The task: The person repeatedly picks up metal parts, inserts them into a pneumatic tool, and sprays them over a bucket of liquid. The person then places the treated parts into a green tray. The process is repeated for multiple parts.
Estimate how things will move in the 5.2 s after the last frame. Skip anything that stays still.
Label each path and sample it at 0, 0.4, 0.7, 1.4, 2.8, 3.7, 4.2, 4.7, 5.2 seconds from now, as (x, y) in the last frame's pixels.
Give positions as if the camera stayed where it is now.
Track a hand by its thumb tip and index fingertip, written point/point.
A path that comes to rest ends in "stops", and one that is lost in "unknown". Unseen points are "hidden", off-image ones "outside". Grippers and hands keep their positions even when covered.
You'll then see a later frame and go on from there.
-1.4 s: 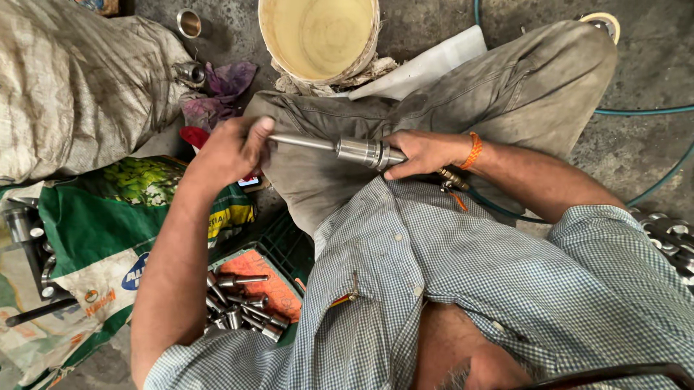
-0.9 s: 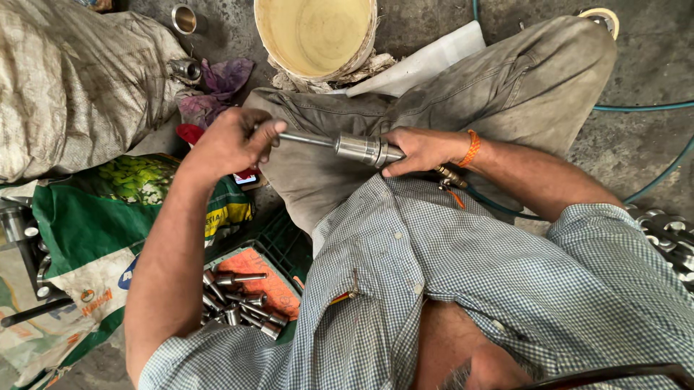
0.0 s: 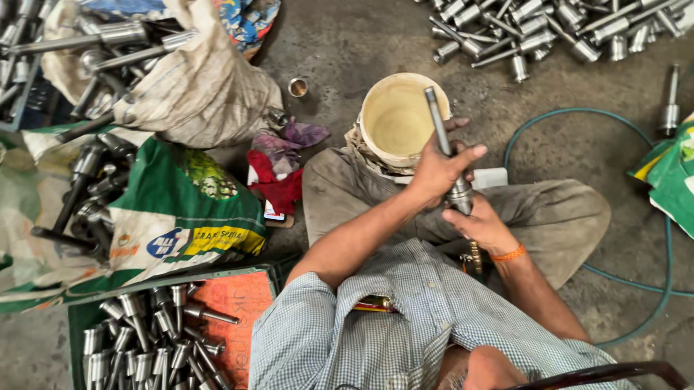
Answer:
steel part with long shaft and cylindrical head: (446, 146) (538, 130) (559, 143) (459, 157) (410, 149) (403, 129) (403, 125) (405, 119) (402, 111)
pneumatic tool with orange valve lever and hose: (463, 206) (510, 191) (514, 193) (472, 230) (431, 199) (427, 169) (431, 161) (443, 144) (442, 127)
left hand: (481, 152)/(465, 126) (474, 261)/(488, 229) (482, 267)/(489, 250) (466, 209)/(481, 209) (426, 174)/(447, 180) (411, 138)/(440, 151) (405, 130)/(438, 144) (418, 141)/(446, 140) (410, 136)/(437, 125)
right hand: (444, 214)/(448, 205) (500, 182)/(501, 193) (506, 181)/(509, 187) (469, 242)/(466, 243) (425, 241)/(434, 199) (427, 214)/(434, 170) (438, 198)/(448, 165) (466, 146)/(450, 142) (482, 127)/(445, 143)

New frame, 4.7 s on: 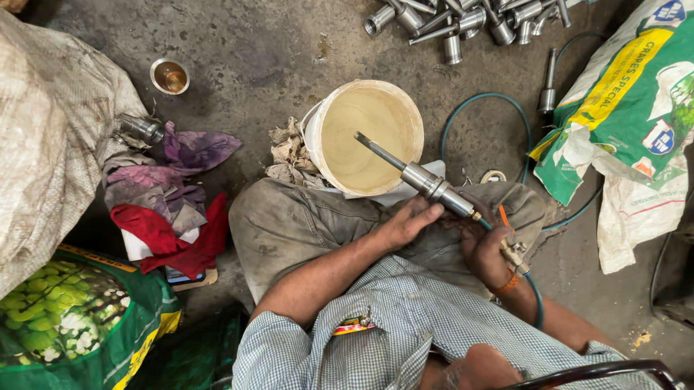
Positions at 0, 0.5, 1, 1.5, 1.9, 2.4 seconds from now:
steel part with long shaft and cylindrical head: (403, 168) (398, 158) (388, 145) (375, 139) (371, 136) (390, 149)
pneumatic tool with orange valve lever and hose: (462, 207) (459, 189) (448, 173) (431, 163) (427, 160) (450, 184)
left hand: (439, 209)/(453, 192) (437, 210)/(451, 184) (438, 207)/(451, 184) (435, 203)/(443, 182) (432, 200)/(439, 177) (419, 185)/(447, 179)
right hand: (509, 229)/(459, 196) (513, 200)/(447, 191) (503, 182)/(445, 174) (475, 168)/(432, 154) (468, 164)/(427, 151) (491, 201)/(450, 175)

